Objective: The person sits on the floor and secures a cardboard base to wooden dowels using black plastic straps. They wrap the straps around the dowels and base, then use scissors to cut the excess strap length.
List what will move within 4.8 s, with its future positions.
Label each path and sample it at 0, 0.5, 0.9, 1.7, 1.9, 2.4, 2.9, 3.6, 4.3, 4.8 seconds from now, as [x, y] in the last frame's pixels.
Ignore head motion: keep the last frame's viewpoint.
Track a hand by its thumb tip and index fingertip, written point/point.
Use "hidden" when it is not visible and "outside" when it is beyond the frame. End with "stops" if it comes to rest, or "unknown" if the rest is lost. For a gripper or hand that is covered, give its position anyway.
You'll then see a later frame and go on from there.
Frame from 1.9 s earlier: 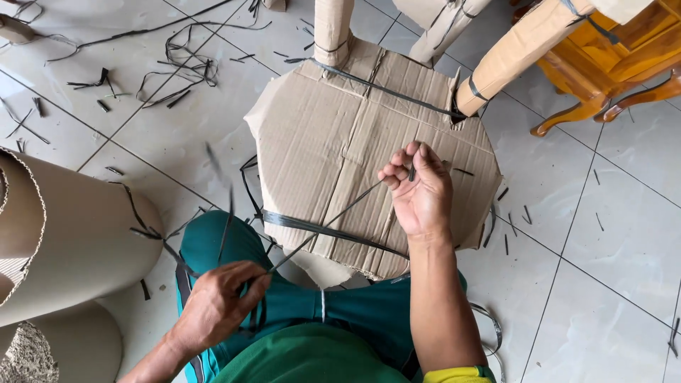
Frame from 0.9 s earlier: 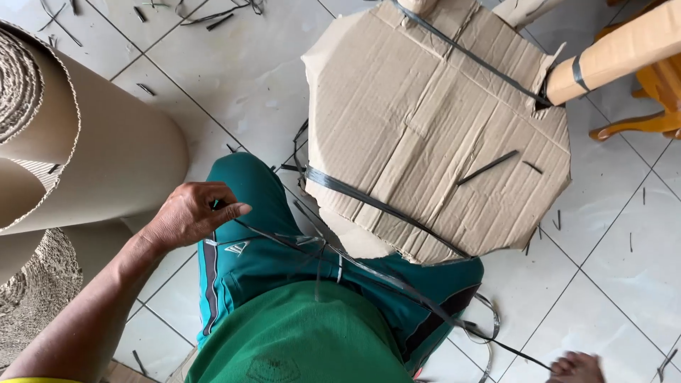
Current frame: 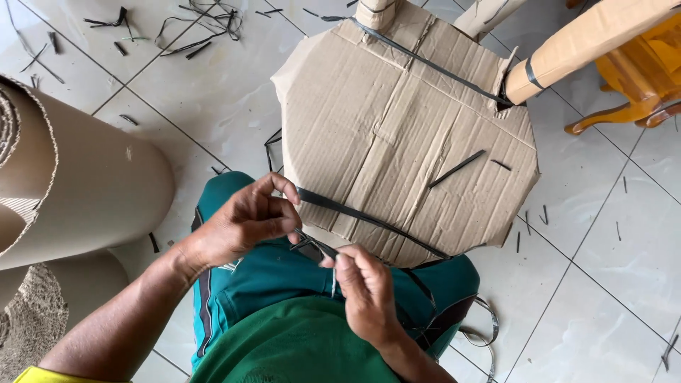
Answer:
long black plastic strap: [322, 251] [407, 228] [386, 242] [395, 231] [402, 233] [409, 250] [368, 253] [447, 261] [486, 58] [484, 42]
left hand: [293, 226]/[298, 205] [310, 198]/[316, 198] [391, 242]/[386, 249] [384, 243]/[376, 248] [388, 249]/[385, 239] [358, 225]/[354, 229] [281, 142]/[276, 151] [431, 251]/[435, 250] [426, 109]/[426, 98] [429, 89]/[438, 64]
right hand: [339, 259]/[323, 268] [407, 255]/[394, 246] [381, 259]/[379, 255] [401, 252]/[395, 246] [404, 248]/[398, 245] [476, 270]/[480, 247] [566, 366]/[573, 370] [557, 336]/[560, 297] [489, 37]/[502, 7] [479, 45]/[470, 54]

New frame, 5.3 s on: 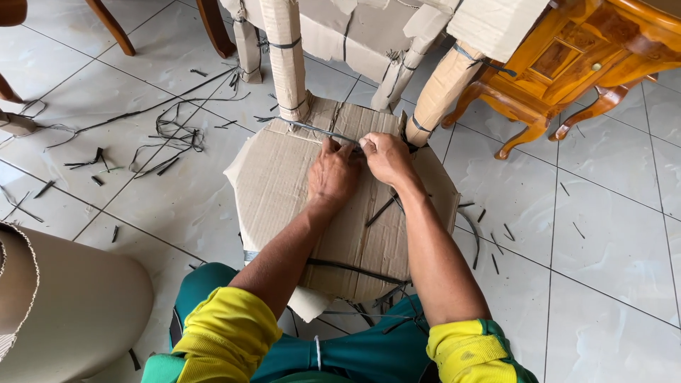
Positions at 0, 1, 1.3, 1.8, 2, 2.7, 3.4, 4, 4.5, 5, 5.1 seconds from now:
long black plastic strap: [360, 149] [363, 190] [358, 192] [358, 207] [356, 216] [358, 220] [365, 221] [362, 229] [368, 236] [361, 232] [359, 233]
left hand: [355, 161]/[353, 149] [341, 227]/[353, 213] [332, 233]/[340, 219] [331, 258]/[341, 255] [333, 264]/[341, 265] [337, 268]/[349, 271] [339, 268]/[352, 271] [336, 266]/[350, 258] [343, 263]/[356, 241] [346, 266]/[344, 256] [349, 267]/[348, 260]
right hand: [364, 143]/[361, 149] [360, 244]/[365, 245] [380, 243]/[375, 231] [355, 266]/[348, 249] [345, 289]/[353, 292] [361, 246]/[343, 239] [370, 243]/[375, 236] [358, 248]/[359, 262] [355, 255]/[360, 269] [349, 259]/[356, 252] [357, 258]/[358, 251]

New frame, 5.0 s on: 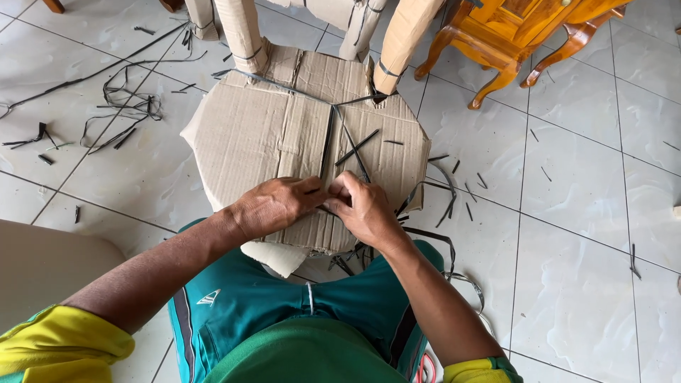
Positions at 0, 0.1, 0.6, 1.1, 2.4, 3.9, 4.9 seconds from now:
left hand: [322, 209]/[319, 201] [324, 210]/[323, 204] [325, 210]/[320, 212] [319, 200]/[321, 204] [331, 177]/[322, 192] [321, 174]/[319, 158] [318, 168]/[317, 169]
right hand: [324, 203]/[330, 195] [332, 201]/[332, 193] [336, 228]/[314, 225] [316, 217]/[318, 223] [337, 183]/[336, 187] [326, 197]/[328, 190] [340, 206]/[333, 211]

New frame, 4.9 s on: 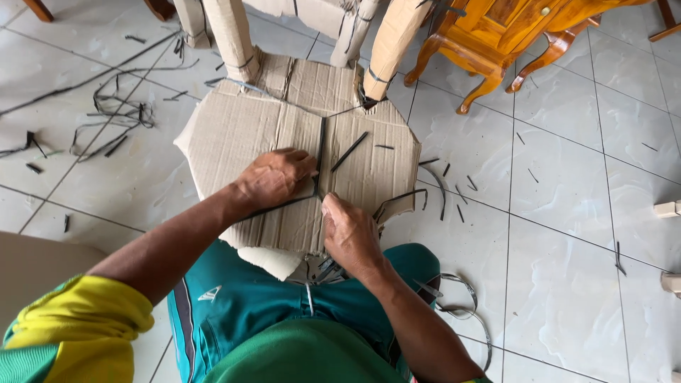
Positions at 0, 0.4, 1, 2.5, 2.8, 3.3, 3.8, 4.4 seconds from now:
long black plastic strap: [318, 186] [320, 186] [320, 187] [325, 194] stops
left hand: [308, 172]/[308, 173] [311, 168]/[308, 169] [321, 169]/[312, 194] [314, 179]/[316, 182] [320, 191]/[316, 182] [313, 197]/[313, 173] [317, 185]/[319, 178] [309, 171]/[308, 175]
right hand: [330, 210]/[323, 214] [323, 226]/[317, 218] [326, 224]/[323, 226] [332, 182]/[324, 188] [329, 191]/[323, 197] [326, 200]/[324, 200] [334, 180]/[328, 181] [338, 177]/[333, 178]

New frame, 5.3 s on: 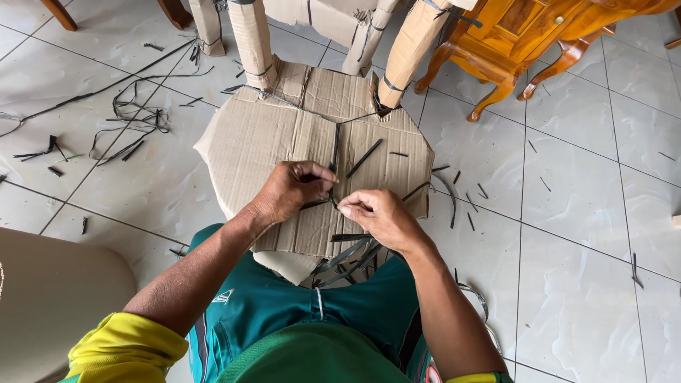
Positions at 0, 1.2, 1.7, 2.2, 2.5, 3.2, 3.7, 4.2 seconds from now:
long black plastic strap: [334, 199] [334, 209] [339, 205] stops
left hand: [332, 186]/[334, 179] [340, 162]/[330, 175] [326, 195]/[326, 198] [326, 207]/[328, 200] [322, 202]/[323, 201] [331, 209]/[326, 206] [321, 199]/[324, 205] [325, 203]/[323, 203]
right hand: [341, 208]/[340, 206] [346, 238]/[339, 237] [359, 225]/[352, 235] [364, 223]/[357, 235] stops

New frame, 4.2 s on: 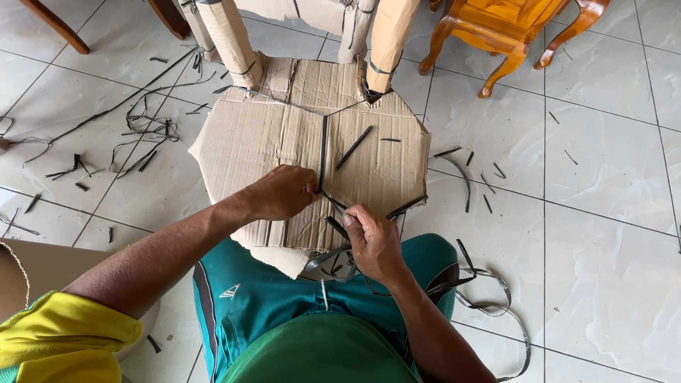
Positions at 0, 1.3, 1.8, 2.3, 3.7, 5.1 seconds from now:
left hand: [314, 196]/[313, 197] [325, 184]/[322, 194] [314, 204]/[316, 206] [328, 203]/[328, 202] [321, 178]/[322, 175] [322, 199]/[321, 186]
right hand: [350, 210]/[344, 223] [319, 227]/[315, 231] [338, 212]/[326, 203] [352, 201]/[342, 199] [328, 185]/[333, 189] [327, 191]/[319, 188]

